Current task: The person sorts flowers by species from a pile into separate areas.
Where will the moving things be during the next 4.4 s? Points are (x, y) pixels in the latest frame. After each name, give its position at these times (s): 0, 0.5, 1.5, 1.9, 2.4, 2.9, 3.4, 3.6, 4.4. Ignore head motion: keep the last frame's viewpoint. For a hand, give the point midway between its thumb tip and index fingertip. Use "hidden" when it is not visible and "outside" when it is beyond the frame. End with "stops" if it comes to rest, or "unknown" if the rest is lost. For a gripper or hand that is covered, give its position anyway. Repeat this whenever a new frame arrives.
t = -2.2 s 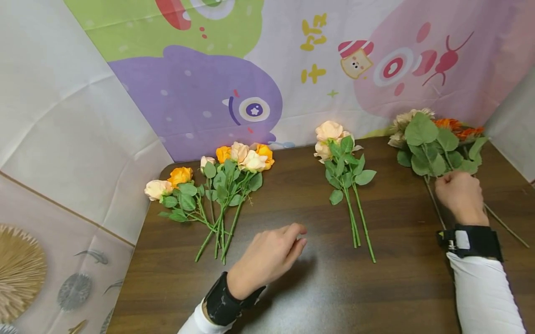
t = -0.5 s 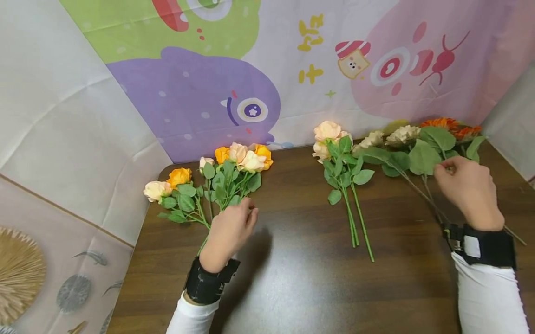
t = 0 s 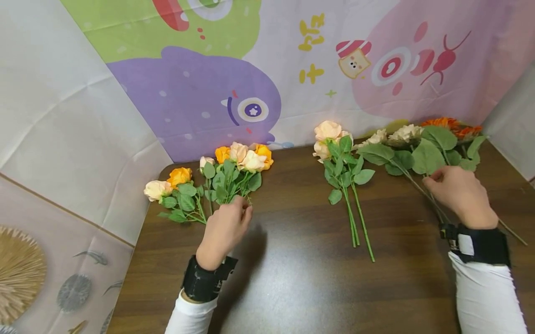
beige daisy-like flower: (395, 162) (393, 162) (435, 134) (436, 142) stops
left hand: (247, 207) (248, 207) (251, 208) (253, 209) (246, 207) (230, 219) (230, 221) (231, 220) (220, 213)
right hand: (416, 183) (414, 196) (431, 189) (429, 194) (428, 185) (419, 169) (392, 174) (387, 175) (381, 178)

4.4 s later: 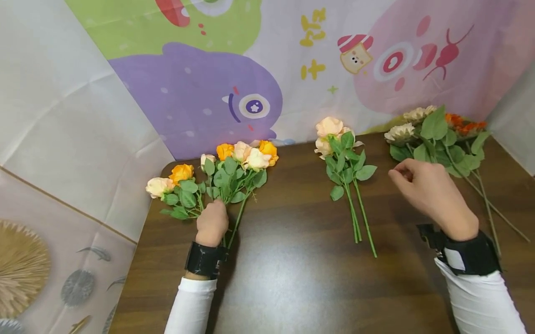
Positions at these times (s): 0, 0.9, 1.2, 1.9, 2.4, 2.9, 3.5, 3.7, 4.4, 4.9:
peach rose: (230, 178) (231, 166) (262, 160) (287, 179) (328, 163) (328, 177) stops
left hand: (221, 210) (230, 199) (255, 199) (300, 221) (299, 219) (301, 224) (290, 217) (275, 209) (226, 215) (222, 212)
right hand: (383, 174) (350, 189) (319, 208) (302, 238) (331, 210) (335, 208) (328, 211) (327, 212) (325, 208) (324, 208)

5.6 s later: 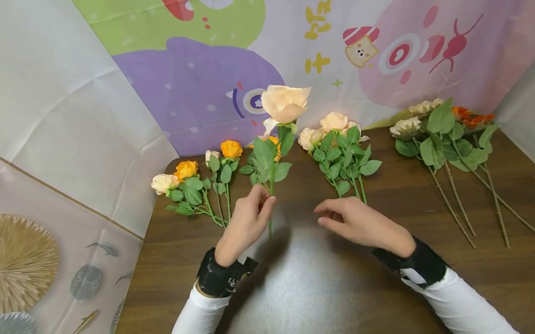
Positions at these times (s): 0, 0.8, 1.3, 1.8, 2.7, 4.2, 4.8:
peach rose with loose petal: (272, 162) (327, 153) (347, 155) (347, 160) stops
open orange rose: (256, 182) (256, 182) (256, 182) (256, 182) (256, 182) (320, 157) (324, 154)
left hand: (269, 198) (301, 213) (299, 213) (300, 214) (241, 212) (309, 220) (306, 218)
right hand: (312, 216) (327, 200) (355, 189) (355, 194) (351, 192) (308, 213) (321, 202)

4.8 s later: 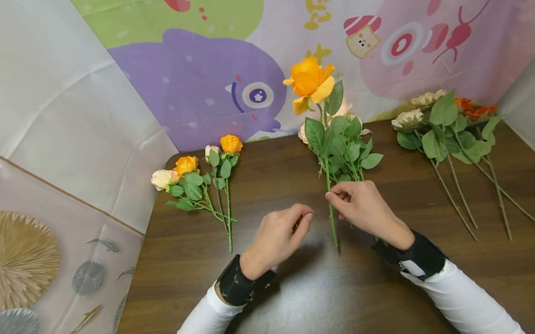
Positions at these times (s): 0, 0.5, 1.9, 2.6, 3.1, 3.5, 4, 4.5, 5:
open orange rose: (324, 148) (317, 167) (307, 172) stops
orange rose: (227, 179) (227, 179) (227, 179) (227, 179) (227, 179) (228, 178) (236, 152) (289, 144) (316, 140)
left hand: (307, 213) (307, 215) (252, 200) (233, 206) (225, 211) (229, 206) (244, 192) (292, 203) (298, 206)
right hand: (322, 197) (327, 201) (314, 190) (313, 194) (314, 194) (314, 195) (309, 201) (294, 218) (317, 201)

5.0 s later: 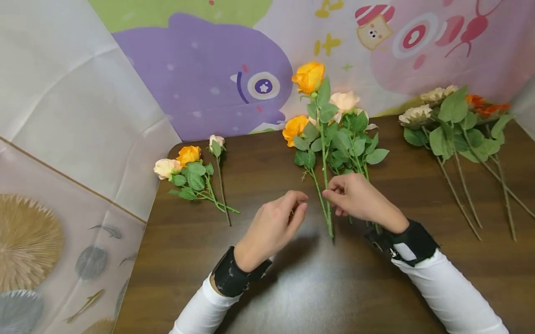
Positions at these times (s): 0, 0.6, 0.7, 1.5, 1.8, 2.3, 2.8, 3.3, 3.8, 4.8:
orange rose: (322, 135) (320, 157) (321, 158) (323, 162) stops
pale pink rosebud: (221, 177) (221, 177) (221, 177) (221, 177) (221, 177) (215, 178) (216, 178) (219, 177) (231, 164) (319, 155)
left hand: (302, 201) (304, 205) (303, 206) (271, 187) (231, 188) (219, 201) (220, 197) (221, 197) (231, 196) (307, 210)
right hand: (321, 196) (327, 200) (328, 201) (333, 195) (332, 190) (336, 188) (336, 190) (337, 191) (331, 194) (312, 198)

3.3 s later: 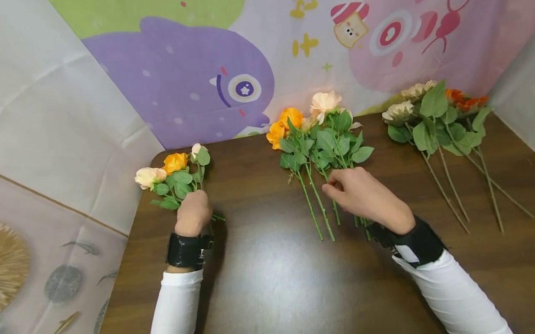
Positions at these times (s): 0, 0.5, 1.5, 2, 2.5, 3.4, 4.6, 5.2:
pale pink rosebud: (201, 183) (211, 168) (297, 154) (326, 149) (327, 154) (327, 161) stops
left hand: (206, 204) (214, 202) (291, 212) (292, 213) (286, 212) (240, 186) (201, 205) (200, 201)
right hand: (322, 191) (316, 194) (295, 199) (325, 178) (326, 180) (329, 179) (316, 184) (316, 186)

